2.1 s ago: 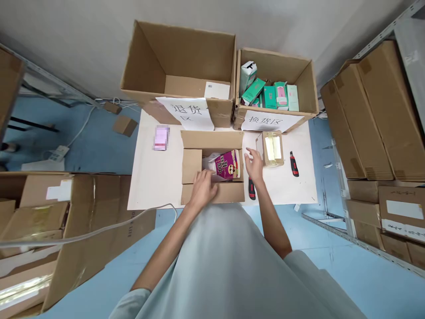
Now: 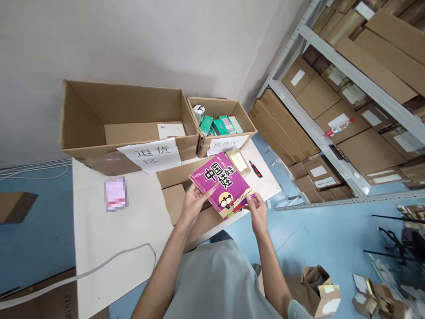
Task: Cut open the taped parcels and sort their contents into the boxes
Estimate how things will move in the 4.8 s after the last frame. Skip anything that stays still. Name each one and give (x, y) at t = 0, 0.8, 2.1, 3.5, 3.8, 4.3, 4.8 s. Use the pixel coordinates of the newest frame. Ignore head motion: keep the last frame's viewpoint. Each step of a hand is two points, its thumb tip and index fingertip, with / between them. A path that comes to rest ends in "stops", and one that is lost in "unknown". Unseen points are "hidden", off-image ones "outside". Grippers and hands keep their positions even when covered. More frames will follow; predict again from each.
larger cardboard parcel box: (188, 199) (188, 199) (189, 197) (169, 181) stops
purple book: (222, 184) (249, 171) (243, 169) (246, 168) (252, 164) (262, 158) (264, 157)
left hand: (216, 188)/(208, 181) (241, 180)/(235, 172) (162, 225)/(160, 219) (232, 179)/(228, 188) (242, 177)/(232, 186) (245, 170)/(234, 179) (247, 168)/(237, 178)
right hand: (245, 195)/(243, 191) (261, 178)/(254, 177) (219, 196)/(215, 191) (252, 175)/(249, 177) (257, 171)/(251, 175) (266, 170)/(257, 170) (268, 170)/(260, 170)

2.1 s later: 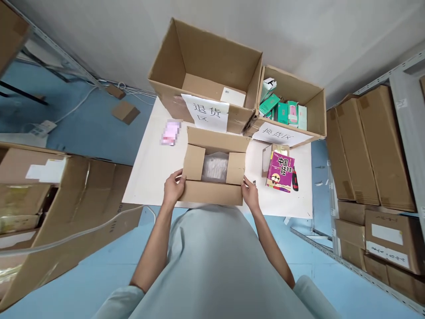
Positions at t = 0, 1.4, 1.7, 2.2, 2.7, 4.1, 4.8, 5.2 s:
larger cardboard parcel box: (214, 167) (196, 141) stops
purple book: (280, 171) (283, 171) (293, 171) (310, 171) (314, 171) (308, 175) (299, 182) (301, 184)
left hand: (185, 176)/(185, 170) (262, 174)/(253, 180) (274, 179)/(259, 181) (282, 174)/(264, 176) (286, 174)/(267, 177) (297, 185)/(285, 177) (283, 179)/(267, 165) (294, 188)/(279, 172)
right hand: (240, 182)/(240, 175) (286, 183)/(282, 182) (295, 182)/(285, 182) (309, 190)/(297, 182) (311, 191)/(301, 185) (313, 176)/(300, 163) (312, 184)/(297, 176) (312, 183)/(296, 175)

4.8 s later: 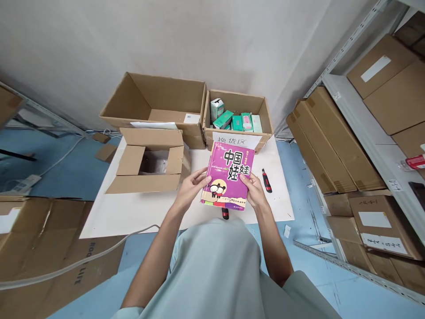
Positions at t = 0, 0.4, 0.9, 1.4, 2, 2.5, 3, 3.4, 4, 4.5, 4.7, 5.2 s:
larger cardboard parcel box: (151, 160) (151, 160) (151, 160) (151, 160) (151, 160) (151, 160) (151, 160) (151, 160) (160, 161) (240, 170) (288, 210) (303, 283)
purple book: (228, 175) (225, 176) (223, 178) (223, 169) (218, 172) (213, 185) (201, 155) (186, 118) stops
left hand: (214, 176)/(210, 168) (214, 180)/(213, 171) (199, 174)/(195, 181) (203, 178)/(190, 175) (194, 170)/(186, 177) (166, 174)/(178, 188) (140, 152)/(150, 139) (117, 111)/(121, 107) (117, 166)/(124, 162) (194, 166)/(197, 157) (264, 206)/(261, 192) (305, 270)/(306, 258)
right hand: (239, 175)/(236, 172) (237, 174)/(233, 171) (232, 184)/(231, 176) (239, 173)/(245, 156) (227, 176)/(230, 182) (221, 175)/(214, 190) (173, 148)/(186, 141) (178, 125)/(186, 128) (166, 163)/(175, 160) (270, 217)/(273, 198) (338, 293)/(331, 265) outside

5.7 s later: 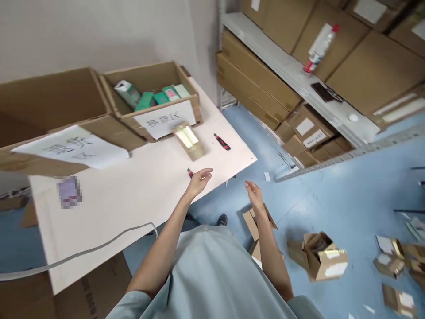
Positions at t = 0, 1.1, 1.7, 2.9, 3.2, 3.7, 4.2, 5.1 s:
small taped cardboard parcel: (189, 141) (187, 142) (153, 179) (153, 206) (156, 206) (149, 199) (155, 202) hidden
left hand: (214, 174)/(213, 172) (104, 171)/(122, 184) (138, 191)/(133, 183) (120, 225)/(127, 219) (127, 232)/(131, 219) (114, 221)/(121, 211) (127, 230)/(130, 216) (126, 216)/(128, 210)
right hand: (245, 183)/(243, 182) (185, 144)/(190, 154) (163, 169)/(173, 177) (163, 194)/(169, 196) (168, 209)/(169, 201) (157, 193)/(164, 190) (168, 205)/(169, 198) unknown

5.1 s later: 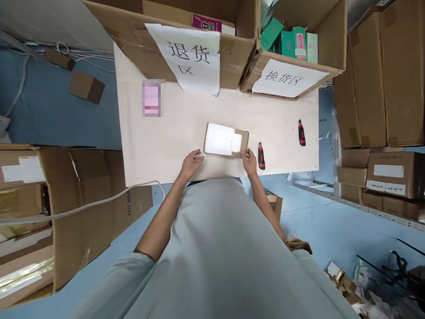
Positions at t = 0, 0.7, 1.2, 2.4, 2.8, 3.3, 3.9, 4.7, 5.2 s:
small taped cardboard parcel: hidden (240, 142) (226, 144) (228, 150) (230, 149) (228, 154) stops
red and black utility knife: (261, 157) (261, 157) (261, 157) (261, 157) (261, 157) (261, 152) (236, 149) (218, 153) (215, 153)
left hand: (203, 156)/(201, 149) (233, 165)/(239, 155) (211, 157)/(211, 149) (209, 157)/(207, 151) (212, 153)/(210, 148) (210, 157)/(209, 150) stops

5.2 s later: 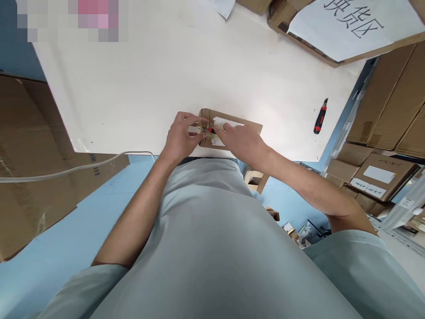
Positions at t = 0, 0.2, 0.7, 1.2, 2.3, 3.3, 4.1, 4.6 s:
small taped cardboard parcel: (228, 131) (229, 131) (231, 133) (225, 135) (232, 129) (235, 133) (238, 138) (244, 143)
red and black utility knife: (214, 130) (222, 133) (266, 143) (260, 150) (271, 140) (221, 161) (224, 159) (230, 159)
left hand: (206, 133)/(207, 123) (205, 134)/(207, 123) (209, 134)/(209, 123) (203, 134)/(200, 122) (207, 143)/(211, 130) (214, 130)/(210, 122) (224, 133)/(224, 125) (233, 137)/(235, 129)
right hand: (226, 142)/(216, 129) (227, 142)/(225, 136) (272, 147)/(267, 143) (256, 148)/(251, 141) (265, 140)/(262, 131) (221, 162)/(222, 143) (223, 161)/(226, 143) (229, 166)/(234, 147)

